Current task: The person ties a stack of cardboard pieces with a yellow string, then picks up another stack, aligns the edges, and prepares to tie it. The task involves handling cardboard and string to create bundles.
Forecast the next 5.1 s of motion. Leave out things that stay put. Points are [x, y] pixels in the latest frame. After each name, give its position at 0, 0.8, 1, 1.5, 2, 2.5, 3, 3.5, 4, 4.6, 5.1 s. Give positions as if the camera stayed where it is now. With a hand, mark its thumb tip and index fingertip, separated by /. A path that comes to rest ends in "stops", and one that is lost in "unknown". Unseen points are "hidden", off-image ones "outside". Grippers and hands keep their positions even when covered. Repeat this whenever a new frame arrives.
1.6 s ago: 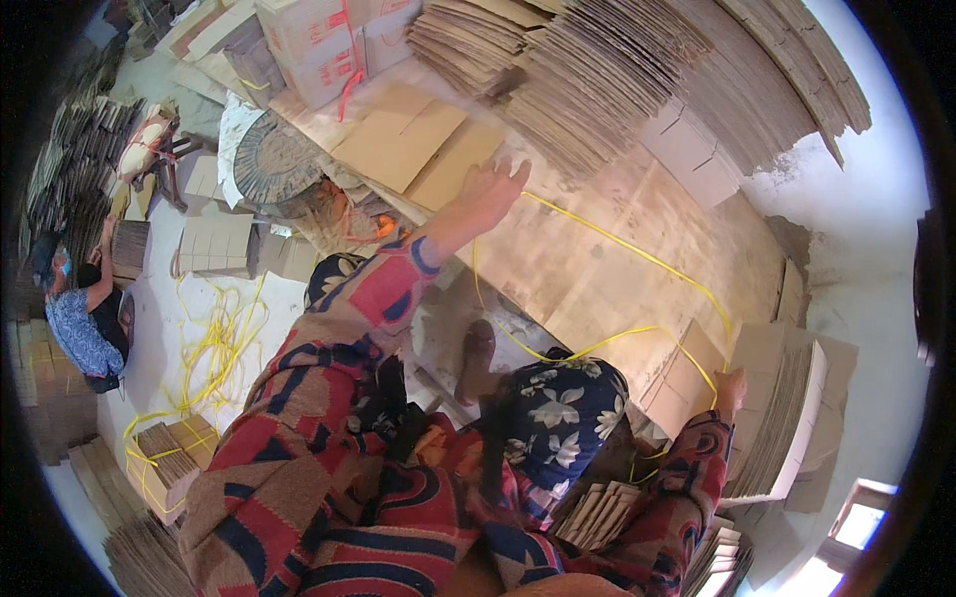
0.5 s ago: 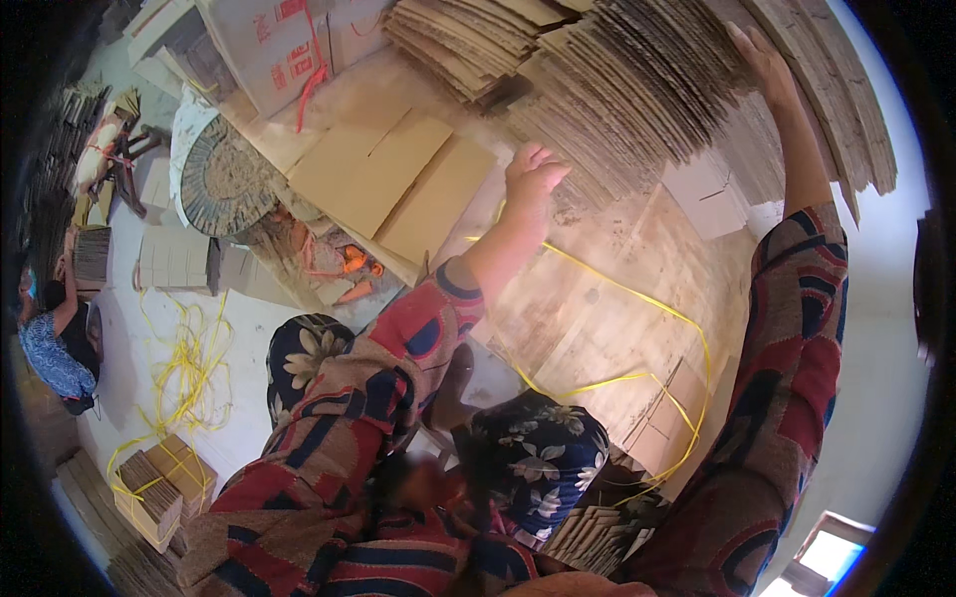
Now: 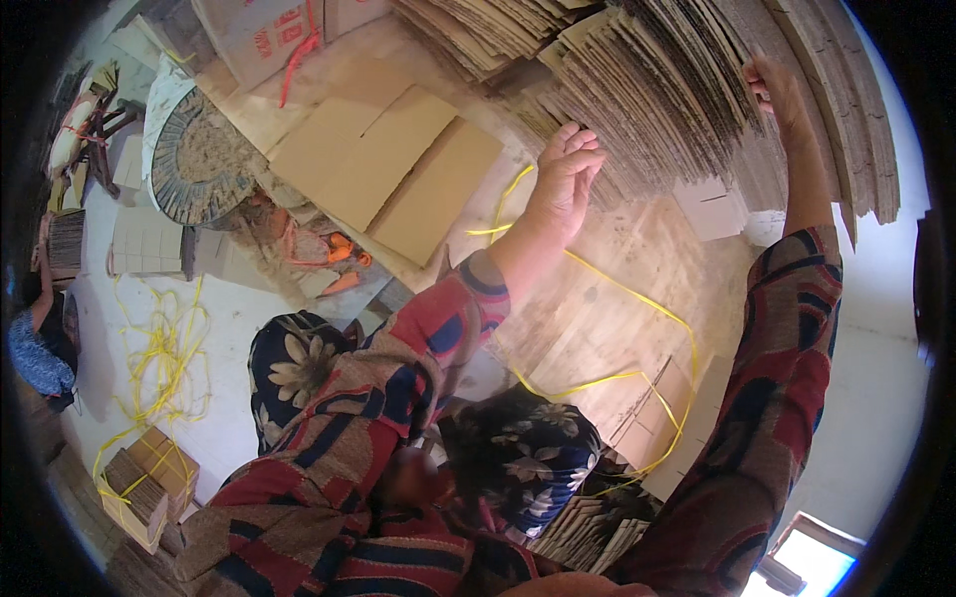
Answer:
stack of slotted cardboard pieces: [665, 90] [679, 100] [680, 108] [697, 121] [674, 119] [670, 141] [654, 168] [688, 310] [635, 358] [644, 317] [647, 325]
left hand: [597, 150]/[582, 125] [628, 155]/[610, 123] [635, 161]/[617, 123] [609, 118]/[618, 121] [573, 101]/[600, 99] [560, 108]/[594, 108] [548, 96]/[580, 81] [551, 186]/[615, 169] [539, 262]/[582, 251] [656, 280]/[618, 237] [668, 287]/[641, 258]
right hand: [747, 52]/[742, 62] [749, 59]/[754, 59] [749, 64]/[756, 71] [770, 68]/[770, 62] [732, 30]/[741, 43] [761, 66]/[761, 64] unknown

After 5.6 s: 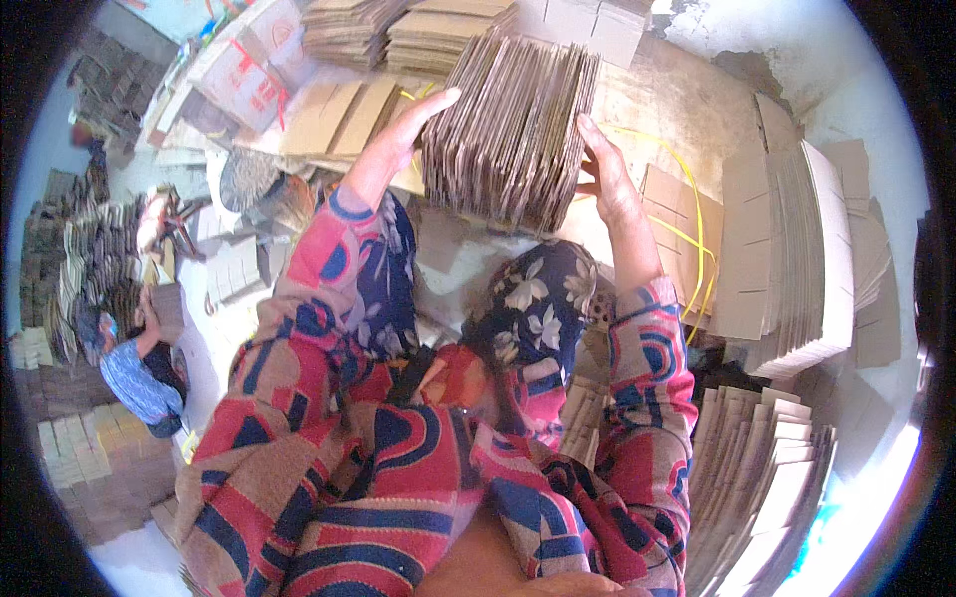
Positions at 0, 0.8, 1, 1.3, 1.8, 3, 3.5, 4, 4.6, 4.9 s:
stack of slotted cardboard pieces: [508, 131] [472, 120] [463, 117] [462, 111] [478, 107] [526, 120] [515, 167] [507, 163] [517, 160] [538, 170]
left hand: [452, 89]/[468, 94] [399, 92]/[422, 90] [392, 92]/[417, 86] [400, 90]/[426, 77] [390, 82]/[425, 72] [410, 89]/[445, 91] [422, 109]/[456, 105] [420, 117]/[451, 124] [426, 117]/[459, 119] [429, 123]/[453, 129]
right hand: [586, 119]/[587, 125] [525, 143]/[538, 73] [537, 135]/[520, 99] [481, 153]/[482, 81] [425, 141]/[419, 70] [638, 175]/[612, 158] [625, 179]/[598, 162] [516, 186]/[536, 104] [424, 188]/[425, 112] [743, 141]/[754, 143]

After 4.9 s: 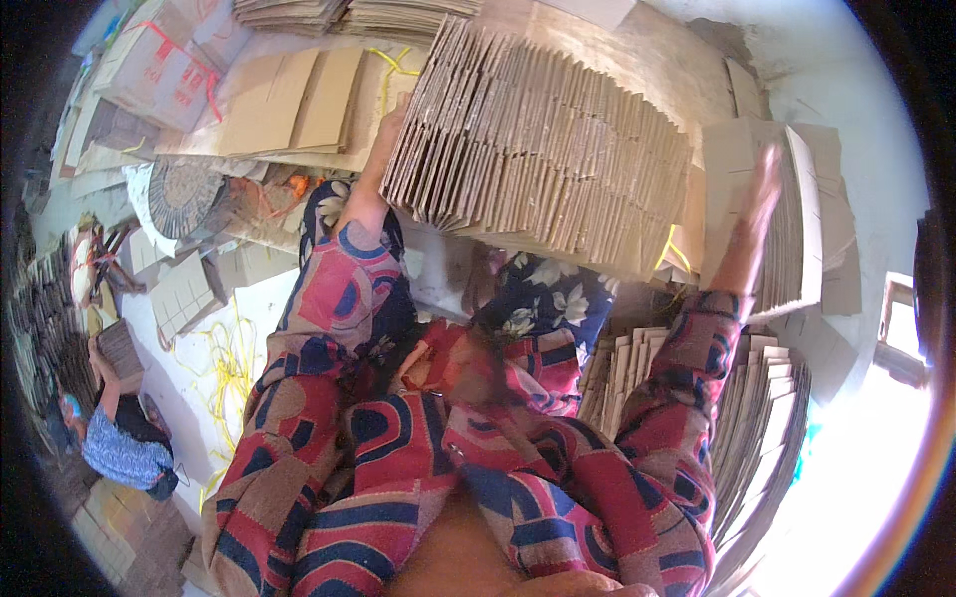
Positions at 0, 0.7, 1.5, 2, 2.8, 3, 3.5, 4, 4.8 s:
stack of slotted cardboard pieces: [541, 146] [488, 137] [497, 137] [518, 148] [496, 145] [492, 123] [514, 104] [498, 117] [507, 129]
left hand: [408, 97]/[433, 100] [417, 122]/[427, 107] [413, 128]/[420, 110] [419, 134]/[421, 111] [361, 83]/[375, 72] [373, 68]/[388, 65] [395, 44]/[402, 18] [397, 85]/[413, 73] [378, 66]/[385, 63]
right hand: [756, 138]/[754, 131] [575, 258]/[578, 175] [548, 263]/[588, 155] [712, 214]/[706, 175] [652, 168]/[608, 133] [661, 104]/[607, 103] [632, 112]/[620, 83] [588, 158]/[564, 141] [629, 185]/[613, 157]

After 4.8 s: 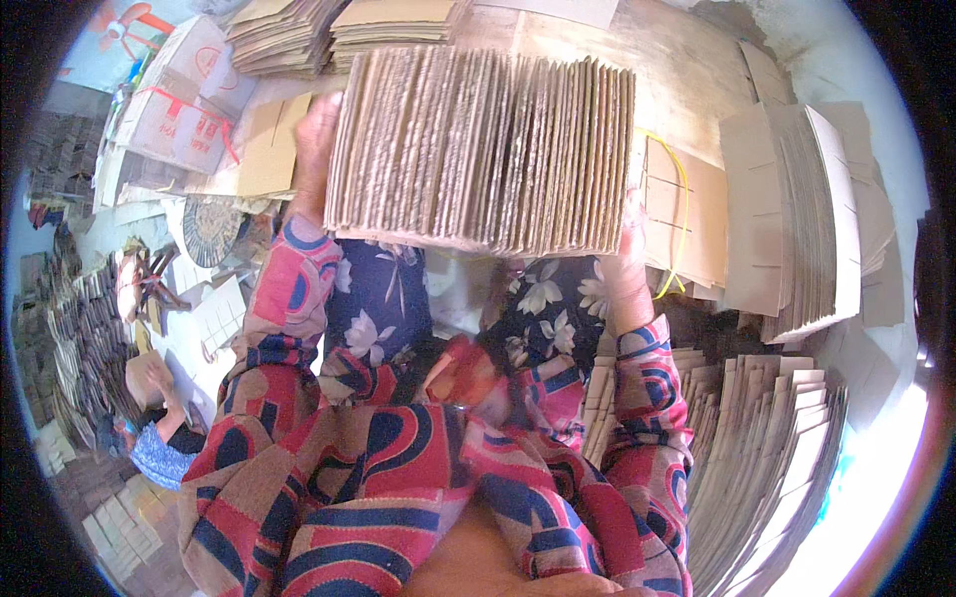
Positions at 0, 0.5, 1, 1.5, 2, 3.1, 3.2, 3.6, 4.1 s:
stack of slotted cardboard pieces: [481, 152] [499, 148] [502, 150] stops
left hand: [350, 108]/[362, 102] [540, 213]/[621, 156] [531, 243]/[604, 156] [537, 244]/[603, 157] [534, 241]/[601, 155] [533, 227]/[593, 152] [535, 227]/[593, 151] unknown
right hand: [620, 198]/[607, 167] [611, 174]/[599, 144] [626, 173]/[617, 141] [628, 178]/[628, 134] [612, 187]/[632, 129] [627, 195]/[631, 176] [617, 191]/[629, 180] [611, 193]/[629, 181] [614, 190]/[630, 173]

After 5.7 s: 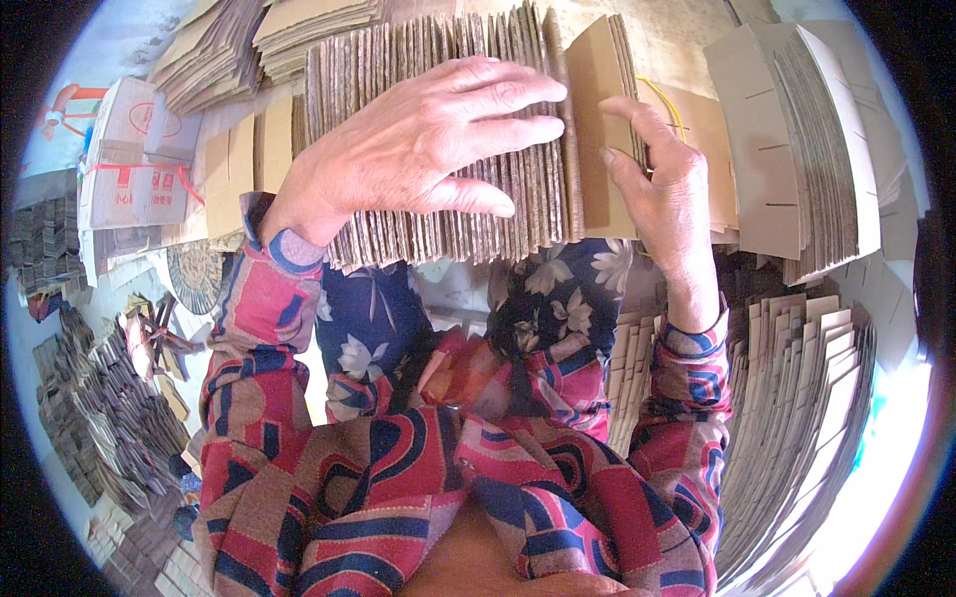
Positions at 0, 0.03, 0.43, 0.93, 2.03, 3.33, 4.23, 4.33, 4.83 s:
stack of slotted cardboard pieces: [463, 137] [464, 137] [460, 140] [460, 140] [442, 143] stops
left hand: [502, 211]/[564, 123] [503, 212]/[565, 123] [499, 211]/[555, 124] [494, 211]/[544, 121] [487, 209]/[533, 123] [471, 213]/[510, 125] [463, 211]/[487, 124] stops
right hand: [616, 148]/[615, 119] [616, 148]/[614, 120] [576, 163]/[607, 135] [591, 163]/[606, 127] [578, 170]/[609, 143] [547, 180]/[557, 147] [554, 178]/[537, 124] [548, 184]/[528, 126] [549, 179]/[576, 153]

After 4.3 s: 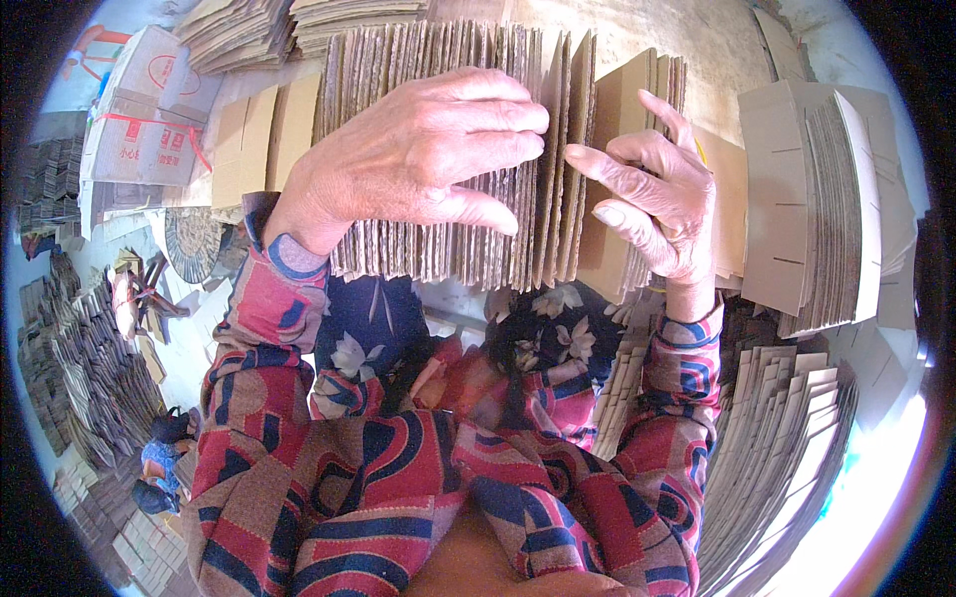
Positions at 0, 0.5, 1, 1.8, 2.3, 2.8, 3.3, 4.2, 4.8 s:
stack of slotted cardboard pieces: [485, 155] [479, 155] [480, 155] [475, 157] [479, 155] [472, 156] [470, 157] [464, 156] [458, 157]
left hand: [492, 230]/[534, 142] [495, 229]/[541, 144] [490, 226]/[516, 149] [482, 221]/[503, 145] [484, 218]/[500, 148] [483, 165]/[501, 143] [477, 164]/[480, 144] [465, 150]/[475, 141] [458, 142]/[478, 136]
right hand: [589, 217]/[577, 154] [590, 212]/[617, 188] [593, 203]/[620, 197] [592, 209]/[620, 187] [560, 246]/[553, 158] [568, 216]/[574, 162] [560, 213]/[561, 152] [549, 228]/[554, 171] [545, 211]/[573, 174]

